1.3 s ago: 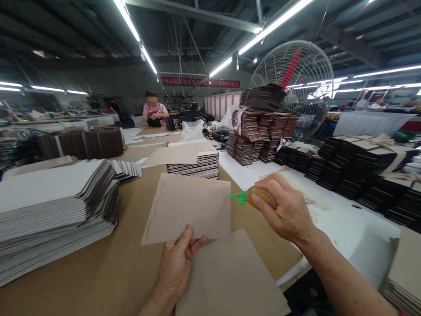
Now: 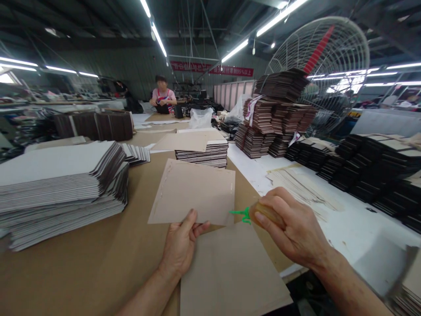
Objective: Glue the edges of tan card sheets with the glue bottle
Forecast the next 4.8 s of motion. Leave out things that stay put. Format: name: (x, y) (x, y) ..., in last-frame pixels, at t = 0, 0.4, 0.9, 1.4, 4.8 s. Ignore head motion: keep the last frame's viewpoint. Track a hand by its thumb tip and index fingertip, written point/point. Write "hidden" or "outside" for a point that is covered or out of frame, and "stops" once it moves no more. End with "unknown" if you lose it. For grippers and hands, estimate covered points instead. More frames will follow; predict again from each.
glue bottle with green nozzle: (266, 215) (262, 221) (262, 213) (263, 226) hidden
tan card sheet: (195, 193) (193, 192) (192, 192) (192, 192) (167, 180)
left hand: (197, 211)/(197, 216) (195, 210)/(194, 217) (195, 209)/(193, 219) (194, 210)/(192, 216) (161, 200)/(156, 204)
right hand: (260, 213)/(259, 206) (258, 220)/(256, 213) (257, 212)/(255, 204) (258, 225)/(255, 216) unknown

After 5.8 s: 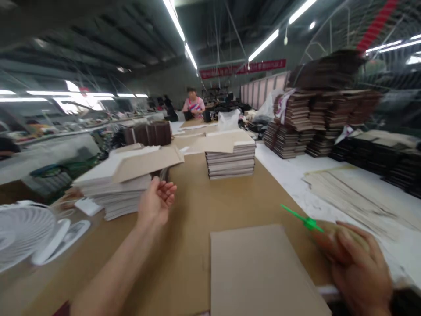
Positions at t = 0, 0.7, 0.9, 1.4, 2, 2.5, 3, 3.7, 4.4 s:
glue bottle with green nozzle: hidden (331, 242) (329, 241) (328, 240) (327, 241) (332, 242) (349, 244) (325, 256) (290, 226)
tan card sheet: (260, 270) (260, 270) (260, 270) (260, 270) (261, 271) (262, 255) (248, 241) (252, 235) (233, 208)
left hand: (163, 181)/(170, 185) outside/(242, 281) outside/(240, 279) outside/(241, 283) outside/(236, 303) (199, 275)/(214, 269) (202, 256)/(221, 258) (200, 250)/(215, 253) (231, 223)/(234, 221)

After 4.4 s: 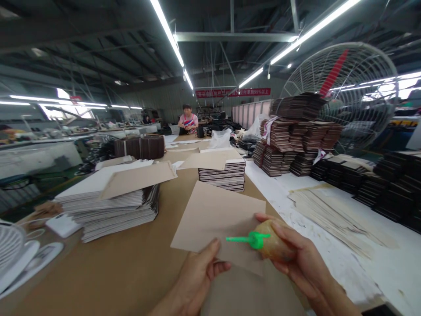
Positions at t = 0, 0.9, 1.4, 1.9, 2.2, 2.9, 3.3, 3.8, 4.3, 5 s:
glue bottle with green nozzle: (272, 241) (223, 239) (233, 228) (271, 208) (217, 233) (207, 237) (208, 238) (215, 220) (218, 216) (221, 208)
tan card sheet: (222, 224) (222, 213) (212, 209) (207, 207) (213, 206) (212, 208) (214, 209) (215, 211) (216, 213) (218, 216)
left hand: (220, 239)/(223, 238) (223, 233)/(224, 225) (208, 223)/(213, 219) (206, 223)/(204, 221) (212, 226)/(213, 223) (207, 226)/(214, 228) (210, 227)/(215, 226) (211, 226)/(216, 221) (214, 227)/(214, 216) (216, 228)/(216, 219)
right hand: (273, 224)/(261, 217) (225, 238)/(223, 222) (233, 227)/(234, 211) (272, 202)/(273, 193) (219, 229)/(219, 217) (208, 236)/(206, 224) (207, 237)/(204, 226) (216, 219)/(215, 207) (218, 216)/(218, 203) (220, 209)/(220, 198)

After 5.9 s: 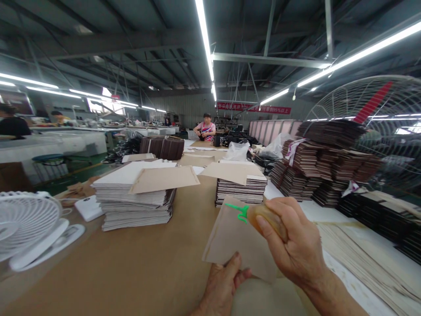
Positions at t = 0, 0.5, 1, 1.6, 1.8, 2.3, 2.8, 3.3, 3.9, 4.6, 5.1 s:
glue bottle with green nozzle: (264, 220) (266, 221) (267, 224) (279, 221) (285, 222) (299, 229) (304, 232) (315, 236) (325, 240) (327, 242) (338, 247)
left hand: (242, 251)/(238, 243) (243, 252)/(237, 243) (243, 253)/(237, 244) (245, 254)/(242, 251) (243, 254)/(242, 254) (244, 256)/(244, 256) (241, 259)/(243, 259) (241, 260)/(241, 259) (240, 259)/(241, 260) (239, 260)/(241, 258) (238, 260)/(242, 264)
right hand: (263, 220)/(265, 206) (265, 219)/(267, 204) (266, 226)/(267, 210) (277, 220)/(280, 208) (282, 220)/(284, 210) (295, 223)/(295, 214) (302, 228)/(303, 219) (313, 231)/(312, 222) (323, 235)/(322, 228) (325, 236)/(324, 229) (333, 239)/(333, 233)

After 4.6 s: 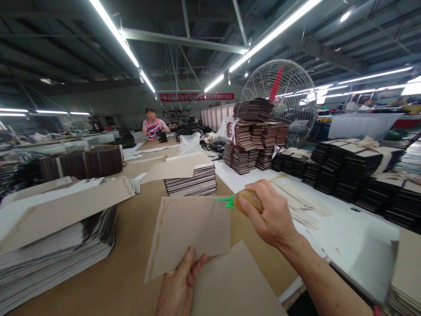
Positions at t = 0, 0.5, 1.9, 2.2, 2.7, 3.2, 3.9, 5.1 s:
glue bottle with green nozzle: (247, 202) (257, 202) (255, 209) (256, 208) (254, 220) (254, 212) (252, 225) (249, 228)
tan card sheet: (191, 232) (190, 232) (187, 230) (187, 229) (186, 227) (186, 225) (185, 225) (182, 224)
left hand: (194, 250)/(195, 248) (193, 251)/(196, 253) (191, 248)/(190, 253) (191, 247)/(190, 253) (189, 245)/(189, 254) (189, 245)/(187, 251) (186, 245)/(184, 249) (184, 245)/(183, 253)
right hand: (245, 198)/(246, 192) (253, 197)/(253, 192) (252, 204)/(252, 199) (253, 205)/(253, 199) (250, 215)/(251, 209) (251, 212)/(252, 204) (249, 224)/(247, 215) (246, 230)/(244, 220)

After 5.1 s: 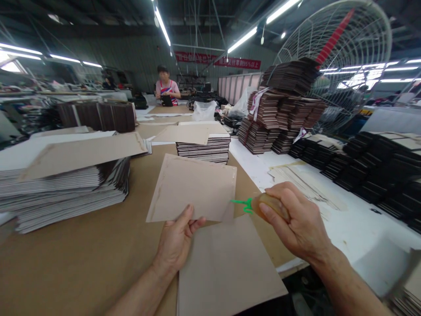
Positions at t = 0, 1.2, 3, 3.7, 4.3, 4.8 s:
glue bottle with green nozzle: (268, 207) (262, 220) (294, 241) (291, 241) stops
tan card sheet: (194, 189) (191, 189) (165, 191) (168, 194) stops
left hand: (194, 208)/(192, 215) (192, 206)/(188, 210) (158, 198)/(159, 198) outside/(209, 287) outside/(208, 282) outside/(200, 293)
right hand: (264, 207)/(264, 198) (260, 219)/(258, 211) (293, 234)/(293, 227) stops

